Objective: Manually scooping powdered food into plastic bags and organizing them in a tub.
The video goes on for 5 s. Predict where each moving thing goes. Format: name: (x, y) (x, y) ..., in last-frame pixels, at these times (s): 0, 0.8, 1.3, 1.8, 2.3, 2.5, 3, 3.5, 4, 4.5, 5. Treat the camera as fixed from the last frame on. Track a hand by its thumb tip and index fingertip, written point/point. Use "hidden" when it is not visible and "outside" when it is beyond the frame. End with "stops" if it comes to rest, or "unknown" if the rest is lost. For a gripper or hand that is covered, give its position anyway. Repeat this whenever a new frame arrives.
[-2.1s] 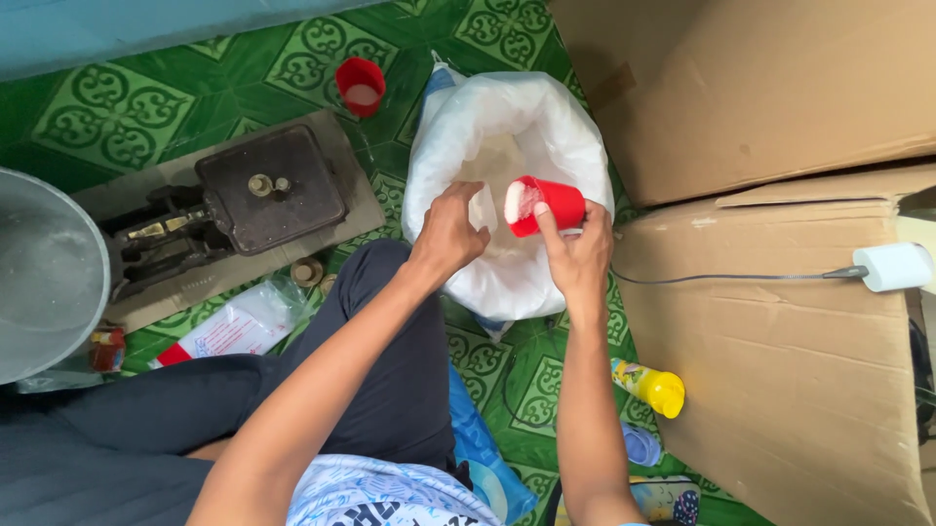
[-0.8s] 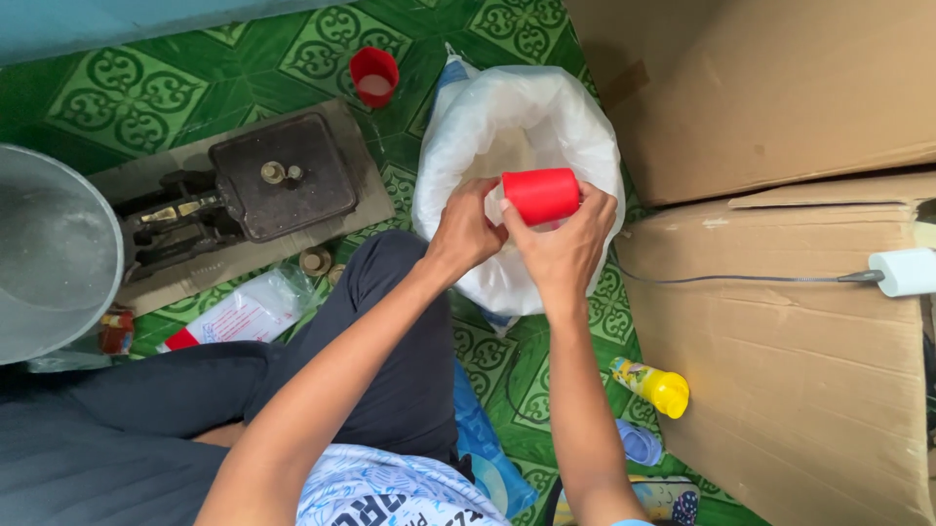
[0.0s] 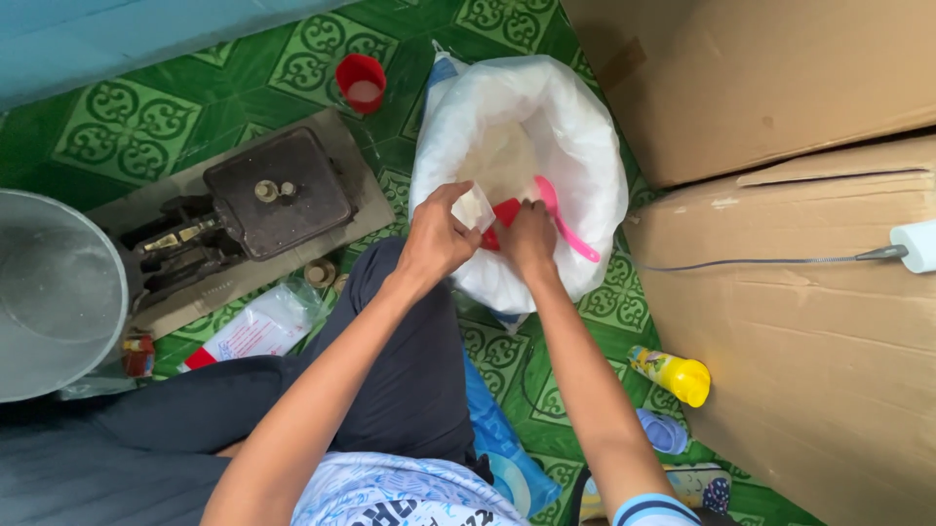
red plastic scooping cup: (502, 222) (516, 252) stops
small clear plastic bag of white powder: (472, 209) (477, 206) (483, 212) (491, 219) (415, 263) (319, 302) (135, 353) (179, 317) (202, 301) (183, 319) (193, 315)
left hand: (472, 233)/(467, 185) (478, 231)/(475, 188) (477, 217)/(481, 213) (481, 225)/(491, 208) (371, 289)/(390, 247) (265, 360)/(269, 308) (60, 429)/(56, 375) (125, 369)/(128, 324) (155, 356)/(156, 314) (158, 350)/(159, 324) (165, 369)/(164, 365)
right hand: (496, 226)/(524, 210) (485, 213)/(497, 193) (500, 214)/(499, 210) (514, 225)/(514, 221) (445, 269)/(448, 264) (338, 306)/(343, 307) (135, 367)/(147, 367) (190, 333)/(197, 331) (213, 318)/(224, 311) (158, 345)/(166, 341) (181, 330)/(182, 315)

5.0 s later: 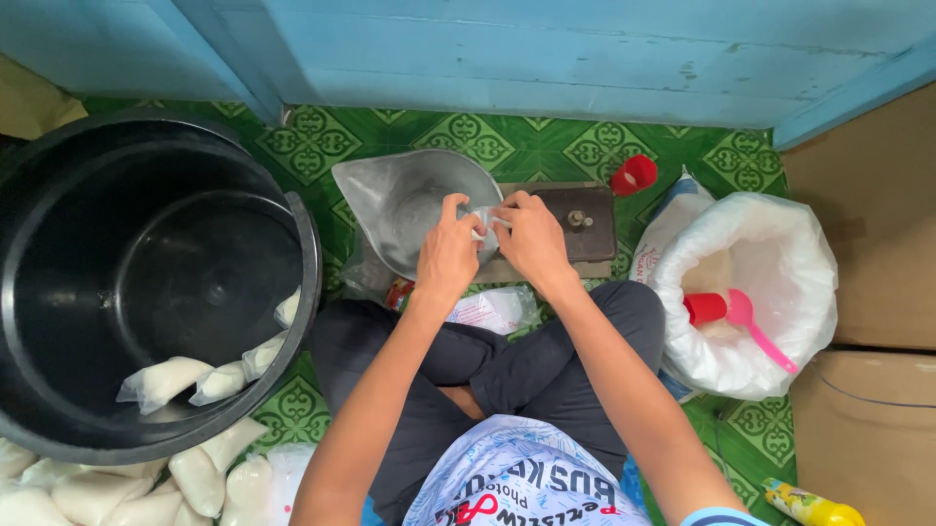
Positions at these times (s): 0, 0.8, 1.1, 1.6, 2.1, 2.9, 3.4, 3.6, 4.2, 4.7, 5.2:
red plastic scooping cup: (705, 308) (705, 308) (705, 308) (705, 308) (705, 308) (700, 299) (687, 299) (682, 297) (718, 244) (694, 244) (696, 259)
small clear plastic bag of white powder: (484, 228) (474, 226) (476, 221) (478, 215) (479, 221) (451, 199) stops
left hand: (477, 244)/(479, 241) (471, 224)/(458, 208) (472, 220)/(462, 202) (467, 222)/(462, 199) (475, 224)/(481, 218) (543, 334)/(522, 312) (537, 331)/(528, 309) (534, 333)/(526, 310) (534, 328)/(522, 310) stops
right hand: (497, 226)/(496, 220) (496, 226)/(500, 227) (496, 229)/(496, 231) (492, 242)/(494, 242) (503, 235)/(502, 222) (695, 288)/(716, 280) (661, 308)/(699, 304) (660, 309)/(699, 302) (686, 251)/(732, 242) (662, 247)/(703, 231) (673, 275)/(701, 263)

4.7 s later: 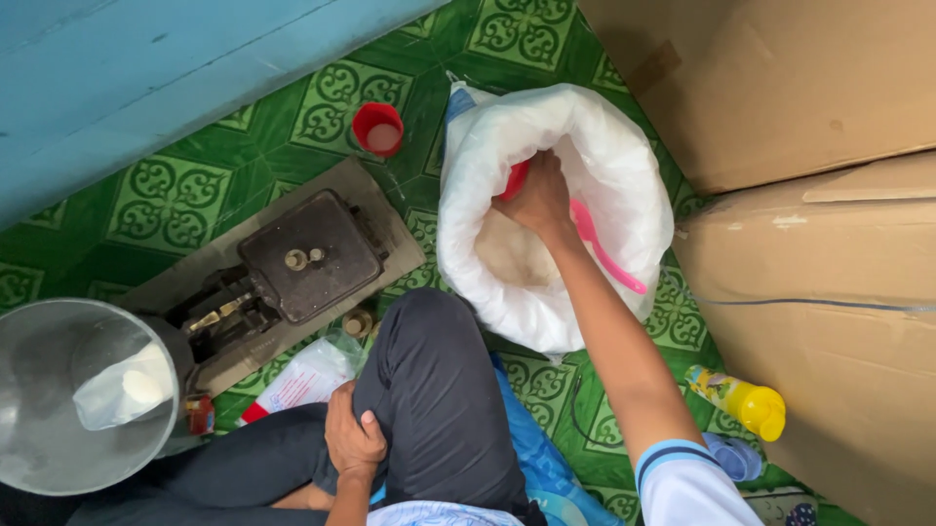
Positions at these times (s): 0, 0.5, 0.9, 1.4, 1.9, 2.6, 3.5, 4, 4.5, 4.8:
red plastic scooping cup: (513, 181) (519, 209) (544, 220) (554, 227) (506, 246) (82, 455) outside outside outside outside
left hand: (369, 407)/(357, 381) (366, 408)/(355, 382) (366, 408)/(354, 382) (367, 405)/(356, 380) (382, 402)/(366, 378) (393, 399)/(373, 382) (372, 436)/(362, 404) (369, 436)/(359, 405) stops
right hand: (487, 197)/(524, 147) (508, 236)/(535, 198) (549, 232)/(572, 207) (574, 232)/(572, 216) (554, 232)/(531, 213) (151, 389)/(210, 315) (88, 425)/(77, 343) (87, 435)/(46, 359) (86, 443)/(41, 369) (86, 441)/(30, 379)

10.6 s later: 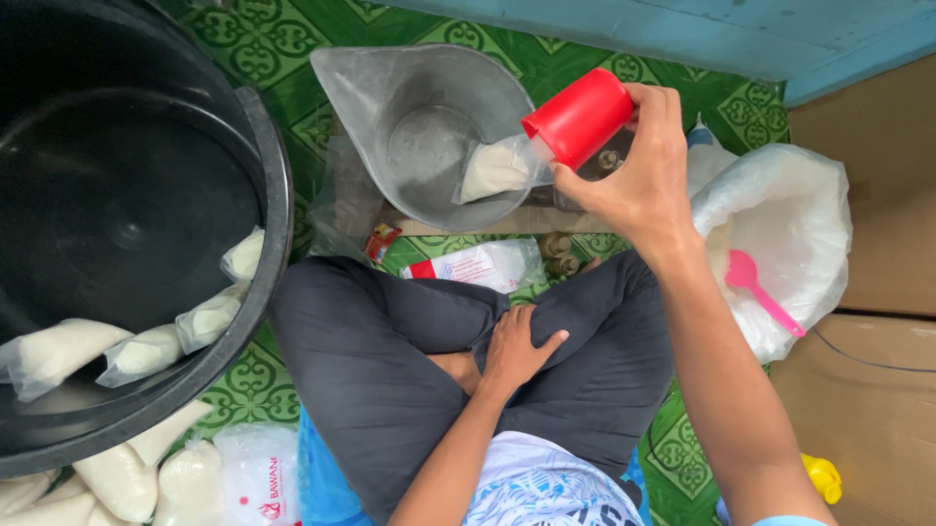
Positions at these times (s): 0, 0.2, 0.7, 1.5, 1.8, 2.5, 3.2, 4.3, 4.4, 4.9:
red plastic scooping cup: (578, 118) (579, 117) (578, 117) (573, 118) (575, 118) (575, 121) (574, 121) (611, 142) (637, 152) (804, 231)
right hand: (563, 164)/(620, 89) (564, 162)/(622, 89) (565, 162)/(621, 88) (560, 164)/(617, 88) (561, 164)/(619, 87) (560, 167)/(616, 90) (558, 164)/(611, 90) (615, 160)/(639, 127) (648, 169)/(662, 137) (827, 246)/(820, 231)

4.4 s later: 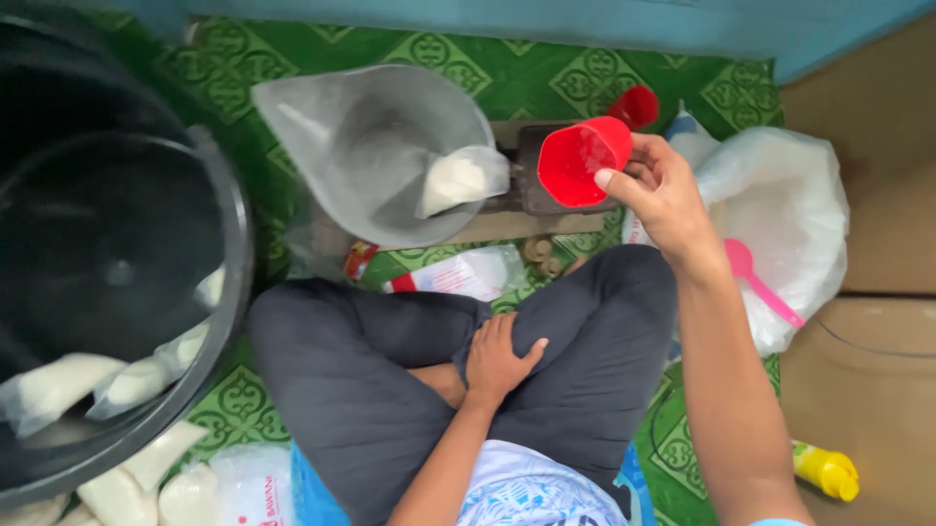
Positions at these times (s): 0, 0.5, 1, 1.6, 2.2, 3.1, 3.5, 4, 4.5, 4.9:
red plastic scooping cup: (584, 161) (784, 223) (739, 237) (715, 234) (769, 250) (685, 127) (563, 119) (534, 119) (526, 119) (525, 119)
left hand: (545, 340)/(516, 316) (533, 351)/(515, 318) (517, 360)/(496, 325) (529, 357)/(505, 325) (519, 354)/(499, 321) (544, 349)/(525, 314) (544, 343)/(522, 311) stops
right hand: (593, 178)/(610, 143) (807, 238)/(802, 222) (718, 244)/(765, 233) (701, 245)/(721, 238) (784, 262)/(784, 253) (698, 160)/(728, 99) (561, 165)/(609, 87) (527, 173)/(569, 85) (519, 172)/(563, 84) (513, 178)/(561, 88)

